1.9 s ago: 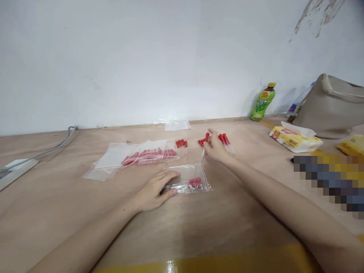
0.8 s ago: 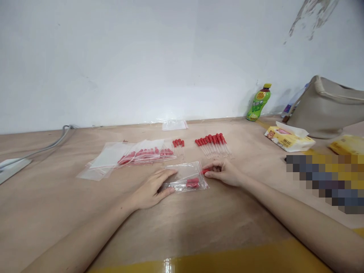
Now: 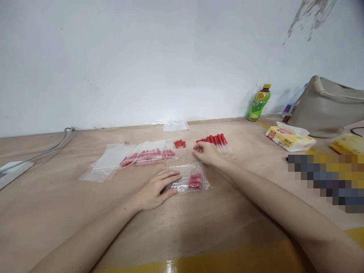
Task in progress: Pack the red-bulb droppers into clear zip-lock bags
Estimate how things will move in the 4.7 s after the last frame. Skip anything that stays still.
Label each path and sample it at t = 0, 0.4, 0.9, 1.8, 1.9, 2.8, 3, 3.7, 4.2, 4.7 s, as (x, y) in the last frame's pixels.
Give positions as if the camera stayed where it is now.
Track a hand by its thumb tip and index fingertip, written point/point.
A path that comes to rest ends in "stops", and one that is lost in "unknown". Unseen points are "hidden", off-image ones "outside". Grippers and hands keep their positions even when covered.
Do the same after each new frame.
red-bulb dropper: (185, 149) (189, 147) (217, 154) (222, 153) (219, 155) (191, 174) (188, 175) stops
red-bulb dropper: (183, 148) (183, 148) (183, 148) (183, 148) (183, 148) (183, 148) (183, 148) (187, 147) (221, 156) (202, 165)
right hand: (194, 152)/(194, 150) (189, 151)/(189, 144) (215, 153)/(221, 144) (230, 144)/(231, 144) (228, 146)/(229, 146) (200, 170)/(201, 172) (202, 169)/(200, 171) (187, 148)/(187, 141) (218, 154)/(225, 146) (207, 160)/(206, 158)

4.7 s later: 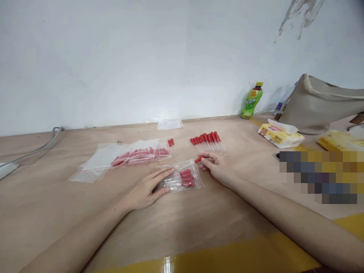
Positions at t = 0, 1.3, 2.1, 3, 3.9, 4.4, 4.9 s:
clear zip-lock bag: (180, 176) (178, 176) (180, 174) hidden (165, 149) stops
clear zip-lock bag: (101, 158) (101, 158) (101, 158) (101, 158) (101, 158) (103, 153) (116, 140)
red-bulb dropper: (193, 163) (182, 169) (180, 171) hidden hidden hidden hidden
red-bulb dropper: (173, 147) (173, 147) (173, 147) (173, 147) (185, 146) (195, 150) (212, 153)
red-bulb dropper: (171, 148) (171, 148) (171, 148) (171, 148) (181, 143) (191, 147) (191, 147)
left hand: (168, 188)/(175, 170) (168, 189)/(176, 173) (169, 188)/(176, 173) (168, 188)/(174, 174) (139, 158)/(141, 151) (104, 161)/(100, 167) (108, 142)/(107, 139)
right hand: (200, 158)/(199, 157) (191, 166)/(189, 165) (191, 160)/(193, 163) unknown

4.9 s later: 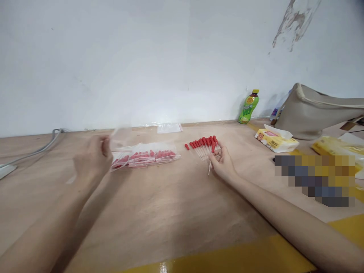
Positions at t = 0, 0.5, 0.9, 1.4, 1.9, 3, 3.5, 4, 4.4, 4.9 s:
clear zip-lock bag: (118, 143) (181, 196) (177, 188) (175, 183) (175, 181) (175, 182) (178, 176) (182, 178) stops
red-bulb dropper: (212, 157) (213, 159) (212, 159) (205, 164) (188, 177) (181, 185) (181, 182) (184, 186) stops
red-bulb dropper: (189, 151) (189, 151) (189, 151) (189, 151) (189, 151) (189, 151) (189, 151) (191, 151) (192, 143) (209, 160)
left hand: (109, 144)/(108, 142) (167, 190)/(173, 183) (176, 196)/(175, 183) (175, 195)/(181, 179) (176, 192)/(178, 175) (171, 194)/(176, 176) (173, 190)/(175, 180) (167, 188)/(178, 182) stops
right hand: (210, 155)/(216, 142) (210, 158)/(214, 146) (209, 157)/(217, 150) (202, 161)/(211, 155) (197, 177)/(201, 171) (191, 178)/(199, 189) (192, 173)/(194, 175) (191, 151)/(191, 149) (193, 148)/(191, 134) (210, 156)/(215, 153)

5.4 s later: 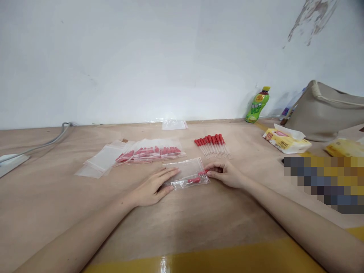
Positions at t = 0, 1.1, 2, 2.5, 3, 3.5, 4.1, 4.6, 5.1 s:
red-bulb dropper: (197, 175) (188, 180) stops
red-bulb dropper: (198, 146) (199, 145) (217, 156) (200, 172) (188, 177) stops
red-bulb dropper: (201, 146) (201, 146) (201, 146) (201, 146) (201, 146) (199, 145) (219, 154) (202, 167) (194, 171)
right hand: (206, 173)/(204, 172) (198, 144)/(200, 145) (215, 152)/(221, 146) (208, 171)/(205, 168) (206, 159)/(204, 158) (198, 143)/(201, 144) (218, 149)/(224, 144) (208, 168)/(205, 165) (199, 168)/(201, 168)

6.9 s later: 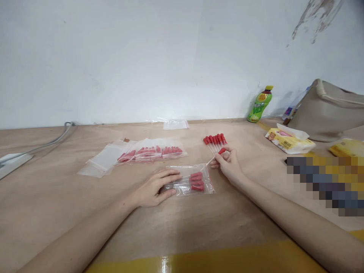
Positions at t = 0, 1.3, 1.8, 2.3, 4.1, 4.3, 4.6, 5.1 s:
clear zip-lock bag: (190, 180) (189, 179) (188, 178) (197, 172) (183, 144) stops
clear zip-lock bag: (107, 158) (107, 158) (107, 158) (107, 158) hidden (113, 149) (143, 139) (181, 185)
clear zip-lock bag: hidden hidden hidden hidden hidden (111, 152) (140, 144) (174, 184)
red-bulb dropper: (216, 157) (190, 172) (188, 171) (194, 167) hidden hidden hidden hidden
red-bulb dropper: (208, 146) (208, 146) (208, 146) (208, 146) (207, 148) (207, 149) (207, 151) (206, 154)
left hand: (175, 190)/(184, 177) (175, 190)/(183, 174) (174, 190)/(183, 174) (174, 187)/(181, 169) unknown
right hand: (214, 153)/(223, 150) (197, 168)/(200, 170) (200, 167)/(199, 170) (205, 164)/(203, 166) (211, 153)/(211, 157) (211, 154)/(212, 158) (211, 156)/(212, 160) (205, 154)/(208, 148)

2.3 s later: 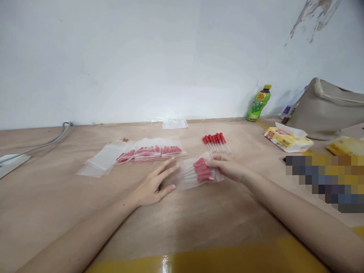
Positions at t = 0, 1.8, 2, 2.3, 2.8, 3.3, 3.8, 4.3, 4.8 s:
clear zip-lock bag: (196, 171) (182, 144) stops
clear zip-lock bag: (106, 158) hidden (112, 149) (142, 139) (181, 184) (183, 183) (189, 181) (193, 173) (187, 170)
clear zip-lock bag: hidden hidden (110, 152) (139, 143) (173, 183) (164, 180) (136, 184) (122, 185) (122, 185)
red-bulb dropper: (207, 144) (206, 148) (207, 148) (207, 150) (206, 153) (202, 154) (199, 162) (208, 149) (214, 151)
right hand: (205, 163)/(202, 165) (211, 152)/(211, 156) (210, 153)/(211, 157) (211, 155)/(212, 159) (204, 153)/(208, 147) (201, 156)/(198, 159) (197, 163)/(198, 167) (208, 146)/(207, 139) (212, 149)/(221, 140)

